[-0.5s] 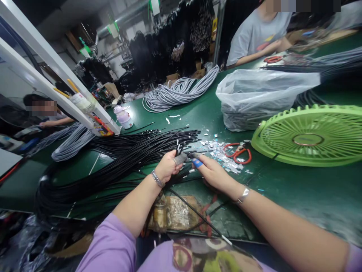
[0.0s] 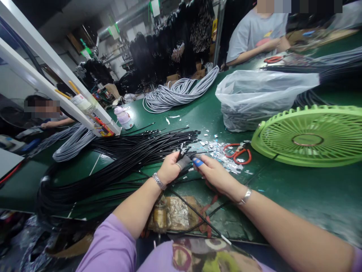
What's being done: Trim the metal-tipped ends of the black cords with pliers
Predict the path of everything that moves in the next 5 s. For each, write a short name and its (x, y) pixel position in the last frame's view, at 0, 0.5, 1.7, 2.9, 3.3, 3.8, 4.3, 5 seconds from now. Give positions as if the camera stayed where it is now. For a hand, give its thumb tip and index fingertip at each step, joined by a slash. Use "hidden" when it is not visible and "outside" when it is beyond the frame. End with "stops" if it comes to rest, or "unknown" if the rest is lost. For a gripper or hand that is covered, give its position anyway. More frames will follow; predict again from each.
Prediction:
small black pliers: (195, 156) (199, 155) (214, 154) (196, 158) (196, 157) (198, 158) (199, 155) (206, 158)
left hand: (195, 158)/(188, 160) (191, 155)/(184, 159) (195, 160)/(188, 165) (191, 155)/(185, 162) (191, 155)/(185, 163) (192, 161)/(186, 166) (191, 159)/(185, 163) (200, 167)/(189, 168)
right hand: (191, 159)/(194, 167) (193, 155)/(199, 165) (196, 154)/(201, 157) (195, 161)/(186, 162) (195, 161)/(185, 161) (195, 162)/(187, 164) (193, 160)/(191, 165) (190, 159)/(202, 168)

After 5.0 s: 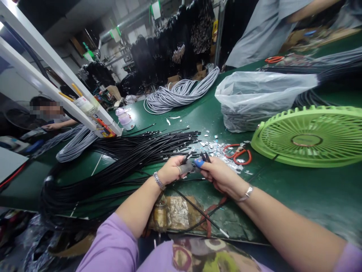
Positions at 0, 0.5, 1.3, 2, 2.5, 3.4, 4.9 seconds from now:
small black pliers: (206, 158) (207, 158) (207, 163) (199, 171) (193, 163) (195, 161) (201, 164)
left hand: (200, 167)/(189, 169) (199, 168)/(189, 169) (184, 167)/(178, 165) (189, 163)/(180, 163) (186, 164)/(180, 164) (189, 162)/(179, 163) (192, 174)/(183, 175)
right hand: (190, 160)/(202, 168) (192, 160)/(205, 168) (194, 167)/(196, 167) (192, 171)/(193, 177) (187, 165)/(190, 171) (188, 162)/(195, 170) (189, 169)/(201, 175)

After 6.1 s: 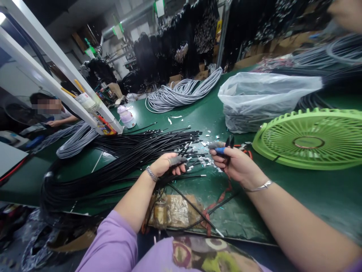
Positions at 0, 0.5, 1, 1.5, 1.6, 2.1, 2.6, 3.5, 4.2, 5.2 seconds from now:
small black pliers: (229, 146) (228, 146) (201, 167) (199, 176) (199, 175) (199, 176) (199, 176) (199, 176) (206, 160) (212, 156)
bunch of black metal-tipped cords: (178, 164) (175, 168) (180, 181) (176, 185) (176, 185) (176, 185) (176, 185) (176, 185) (176, 185) hidden
bunch of black metal-tipped cords: hidden hidden hidden hidden hidden (169, 153) (173, 155) (185, 157) (185, 157) (188, 160)
left hand: (184, 155)/(183, 165) (178, 162)/(176, 166) (184, 176)/(182, 179) (166, 158)/(165, 149) (166, 157)/(163, 147) (165, 158)/(164, 149) (166, 161)/(167, 153) (193, 165)/(188, 166) (200, 168)/(188, 167) (199, 169)/(194, 167)
right hand: (215, 150)/(215, 149) (213, 152)/(213, 150) (199, 169)/(199, 172) (199, 177)/(200, 181) (199, 177)/(200, 181) (201, 178)/(201, 182) (202, 178)/(201, 183) (204, 178)/(199, 182) (193, 162)/(200, 167) (199, 162)/(202, 163)

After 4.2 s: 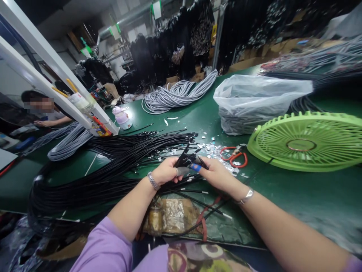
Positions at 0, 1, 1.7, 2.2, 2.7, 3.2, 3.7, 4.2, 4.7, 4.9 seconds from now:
small black pliers: (202, 163) (207, 159) (207, 158) (204, 161) (205, 161) (210, 160) (207, 155) (205, 162) stops
right hand: (189, 165)/(196, 170) (195, 165)/(198, 166) (193, 160)/(201, 165) (189, 166)/(199, 170) (190, 165)/(199, 169) (197, 170)/(207, 169) (195, 160)/(199, 163) (191, 166)/(195, 169) (192, 171)/(195, 172) (191, 171)/(195, 171)

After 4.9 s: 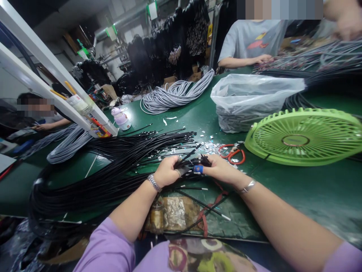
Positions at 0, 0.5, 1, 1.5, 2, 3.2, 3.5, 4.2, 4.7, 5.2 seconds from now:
small black pliers: (205, 161) (203, 154) (197, 159) (198, 159) (198, 159) (200, 159) (200, 154) (213, 151) (206, 158) (210, 152)
bunch of black metal-tipped cords: (181, 162) (178, 157) (176, 157) (177, 157) (177, 157) (182, 161) (180, 159) (173, 151) (173, 152) (170, 154)
left hand: (192, 169)/(184, 168) (183, 160)/(177, 162) (183, 160)/(179, 160) (184, 159)/(178, 161) (183, 160)/(178, 161) (189, 167)/(185, 166) (188, 165)/(186, 163) (180, 153)/(176, 156) (184, 154)/(178, 155) (185, 158)/(178, 158)
right hand: (191, 169)/(195, 169) (197, 155)/(201, 162) (189, 161)/(197, 169) (190, 160)/(200, 168) (188, 161)/(198, 167) (187, 163)/(193, 166) (190, 158)/(200, 162) (198, 159)/(198, 157) (193, 160)/(193, 162) (191, 155)/(199, 158)

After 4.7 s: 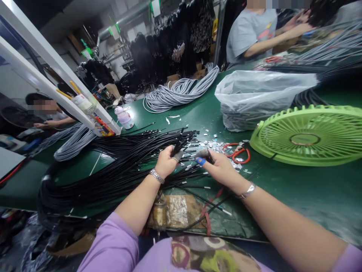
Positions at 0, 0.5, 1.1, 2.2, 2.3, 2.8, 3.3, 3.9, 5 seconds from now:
small black pliers: (209, 156) (213, 151) (213, 152) (192, 159) (192, 159) (195, 160) (202, 157) (205, 154) (196, 156)
bunch of black metal-tipped cords: (176, 150) (173, 152) (181, 158) (178, 155) (178, 155) (180, 158) (179, 157) (183, 159) (175, 150)
left hand: (187, 152)/(181, 153) (187, 157)/(181, 156) (192, 161)/(188, 158) (189, 158)/(183, 159) (189, 158)/(184, 159) (186, 161)/(183, 161) (190, 160)/(185, 160) (183, 163)/(182, 163) (190, 154)/(177, 159)
right hand: (196, 158)/(196, 160) (194, 154)/(202, 156) (195, 153)/(200, 155) (190, 161)/(192, 168) (190, 161)/(191, 167) (190, 159)/(193, 169) (192, 158)/(191, 160) (196, 158)/(200, 165) (192, 158)/(198, 166)

